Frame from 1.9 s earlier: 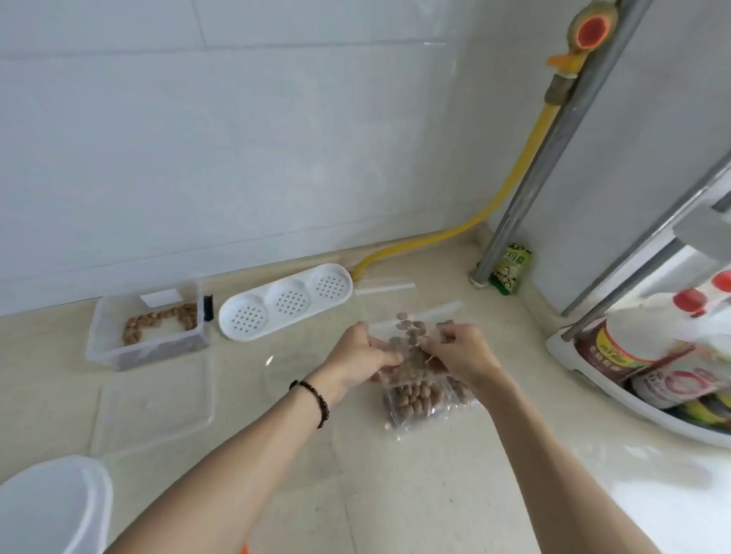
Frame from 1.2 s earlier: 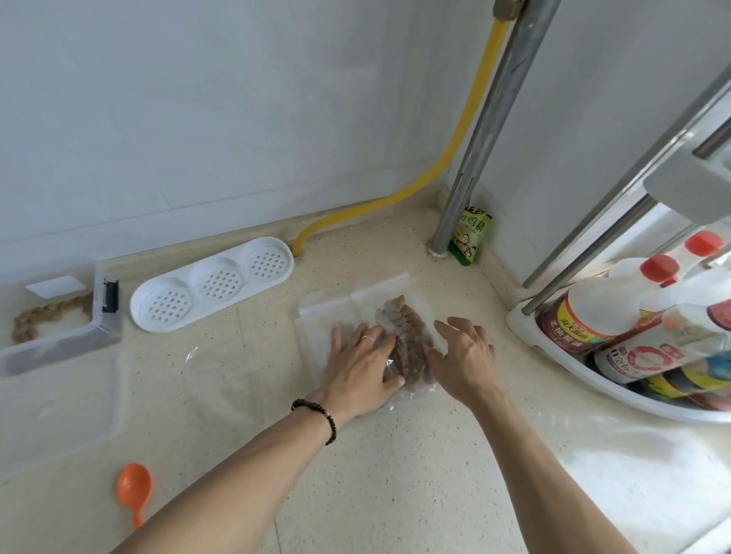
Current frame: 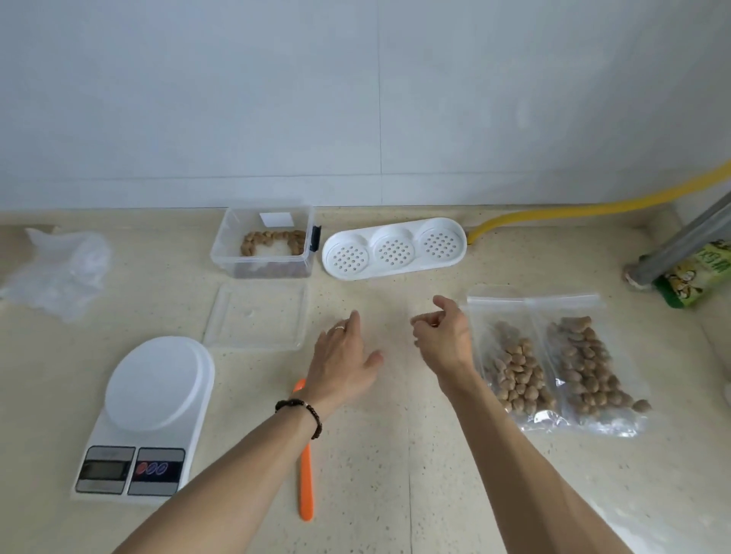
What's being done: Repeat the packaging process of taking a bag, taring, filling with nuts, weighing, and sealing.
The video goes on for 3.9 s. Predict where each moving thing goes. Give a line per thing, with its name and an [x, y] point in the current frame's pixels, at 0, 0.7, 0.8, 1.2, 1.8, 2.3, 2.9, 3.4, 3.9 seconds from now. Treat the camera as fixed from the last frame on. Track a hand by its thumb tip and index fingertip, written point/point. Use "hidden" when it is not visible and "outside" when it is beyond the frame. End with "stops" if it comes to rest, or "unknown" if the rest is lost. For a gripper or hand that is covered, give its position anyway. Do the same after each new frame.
clear zip bag: [391, 340] [209, 318] [168, 322] [140, 385] [167, 377] [139, 375] stops
left hand: [381, 344]/[354, 305] [166, 334]/[185, 304] [119, 339]/[128, 310] [86, 353]/[96, 329] [115, 350]/[122, 331] [71, 426]/[88, 394] [66, 517]/[80, 461] [66, 519]/[78, 456] [68, 517]/[68, 459]
right hand: [425, 326]/[437, 298] [266, 299]/[269, 290] [225, 315]/[217, 307] [201, 374]/[197, 367] [218, 378]/[223, 368] [186, 422]/[208, 405] [136, 513]/[167, 463] [136, 507]/[161, 464] [124, 513]/[162, 465]

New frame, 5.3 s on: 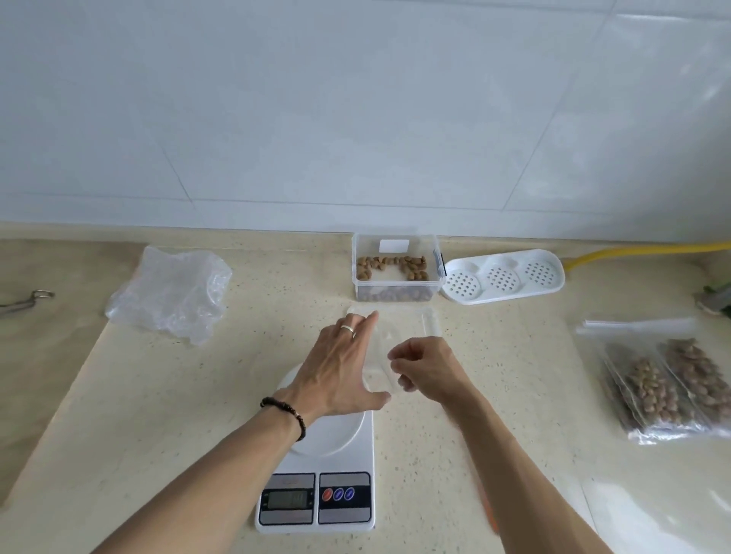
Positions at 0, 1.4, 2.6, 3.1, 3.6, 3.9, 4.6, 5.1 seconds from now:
clear zip bag: [379, 356] [368, 333] [344, 290] [347, 287] [349, 272] [373, 256] [363, 256] [360, 268]
orange plastic spoon: [484, 503] [445, 341] [405, 245] [406, 254] [428, 237] [426, 208] [423, 190] [438, 236]
left hand: [395, 394]/[377, 306] [375, 363]/[371, 294] [363, 296]/[343, 249] [366, 294]/[345, 245] [366, 277]/[349, 236] [386, 259]/[366, 217] [375, 266]/[354, 217] [370, 274]/[355, 223]
right hand: [400, 366]/[392, 362] [455, 353]/[455, 356] [424, 244]/[417, 255] [431, 255]/[420, 261] [461, 245]/[449, 246] [463, 209]/[449, 217] [458, 192]/[449, 199] [456, 234]/[452, 247]

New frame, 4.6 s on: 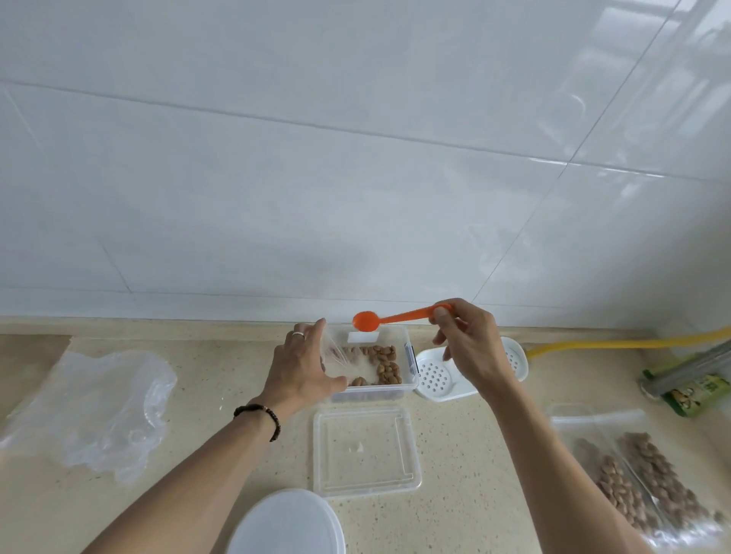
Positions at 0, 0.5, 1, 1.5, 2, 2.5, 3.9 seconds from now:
clear zip bag: [332, 356] [330, 366] [331, 368] [335, 361] [342, 345] [328, 353] [308, 365]
orange plastic spoon: [405, 316] [415, 346] [395, 370] [412, 343] [387, 317] [411, 316] [380, 364]
left hand: [348, 377]/[324, 317] [342, 382]/[325, 322] [340, 384]/[324, 322] [342, 380]/[324, 320] [361, 365]/[333, 307] [345, 375]/[320, 325] [326, 385]/[300, 324]
right hand: [437, 309]/[428, 316] [430, 337]/[427, 350] [426, 362]/[416, 367] [445, 344]/[437, 347] [418, 303]/[410, 313] [444, 310]/[434, 317] [413, 358]/[404, 364]

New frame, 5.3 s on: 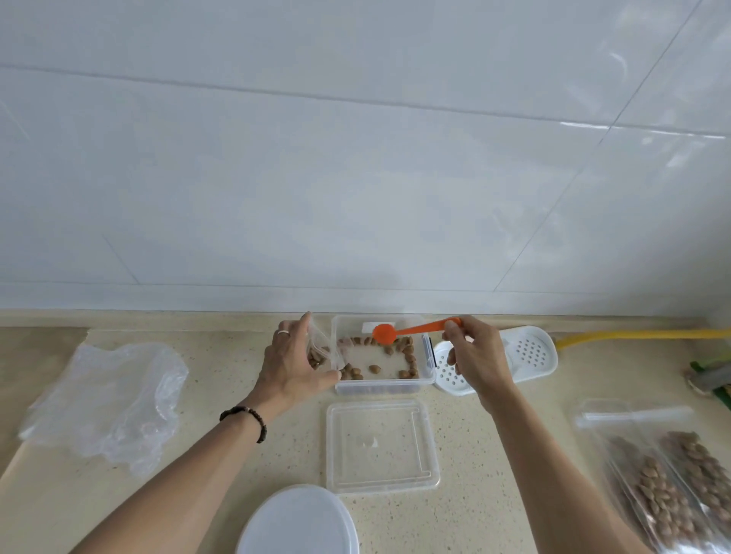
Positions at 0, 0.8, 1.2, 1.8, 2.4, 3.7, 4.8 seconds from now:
clear zip bag: [321, 350] [318, 357] [316, 356] [342, 346] [346, 340] outside [450, 529]
orange plastic spoon: [420, 329] [388, 362] [396, 354] [404, 314] [391, 309] outside outside
left hand: [340, 369]/[310, 311] [339, 383]/[309, 319] [337, 380]/[309, 318] [361, 365]/[334, 306] [368, 363]/[333, 309] outside/[496, 475] [482, 507]/[480, 448]
right hand: [449, 321]/[440, 330] [419, 349]/[409, 364] [432, 348]/[420, 352] [445, 301]/[432, 312] [426, 297]/[416, 304] outside [544, 523]/[528, 536]

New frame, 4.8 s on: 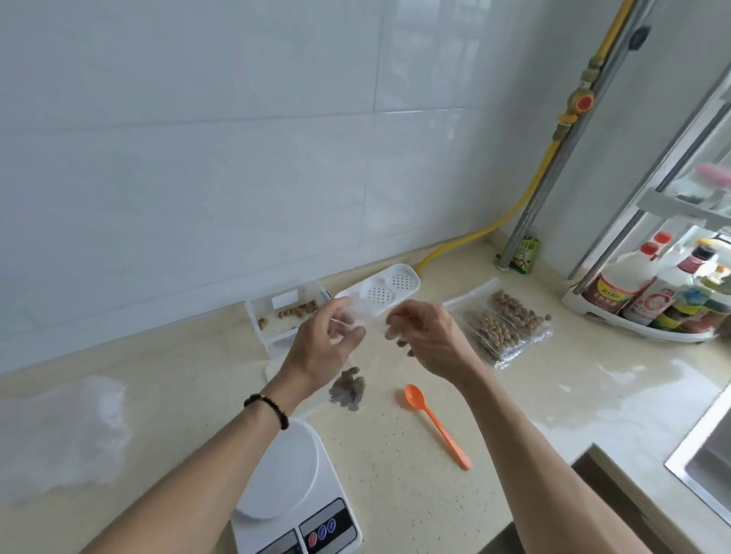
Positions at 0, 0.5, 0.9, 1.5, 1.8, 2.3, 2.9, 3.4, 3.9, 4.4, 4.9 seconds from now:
clear zip bag: [356, 354] [319, 379] [297, 430] [298, 440] [298, 440] [298, 440] [298, 440] [298, 440] [321, 434] [314, 360] [419, 361]
left hand: [366, 329]/[358, 305] [317, 386]/[310, 378] [250, 437]/[238, 424] [245, 482]/[227, 458] outside/[220, 538] outside outside/[229, 532] [302, 437]/[282, 399] [323, 409]/[311, 382] [309, 320]/[299, 339] [407, 287]/[408, 308]
right hand: [396, 319]/[390, 327] [350, 337]/[350, 348] [346, 400]/[342, 407] [343, 427]/[354, 403] [323, 512]/[331, 453] outside/[338, 490] [335, 529]/[339, 462] [359, 425]/[369, 395] [345, 422]/[356, 401] [346, 344]/[342, 339] [438, 298]/[449, 313]

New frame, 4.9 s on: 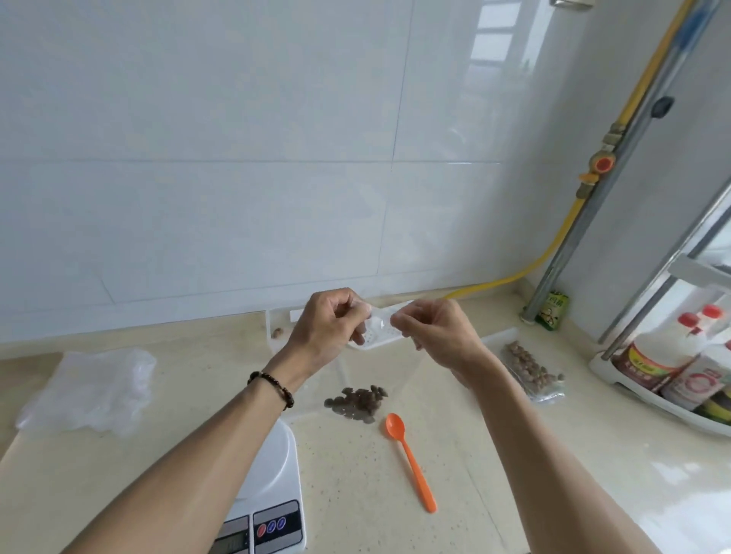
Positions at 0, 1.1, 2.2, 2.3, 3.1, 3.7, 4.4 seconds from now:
clear zip bag: [365, 371] [437, 338] [483, 336] [483, 352] [474, 379] [494, 379] [494, 379]
clear plastic container lid: [311, 394] [311, 394] [311, 394] [311, 394] [311, 394] [311, 394] [323, 376]
left hand: [366, 304]/[364, 322] [429, 295]/[427, 303] [494, 329]/[494, 328] [495, 342]/[481, 333] [488, 388]/[469, 362] [319, 378]/[293, 361] [306, 375]/[283, 370]
right hand: [393, 318]/[400, 333] [464, 296]/[465, 304] [516, 339]/[518, 332] [518, 352]/[520, 339] [506, 373]/[495, 358] [359, 369]/[359, 354] [356, 361]/[351, 347]

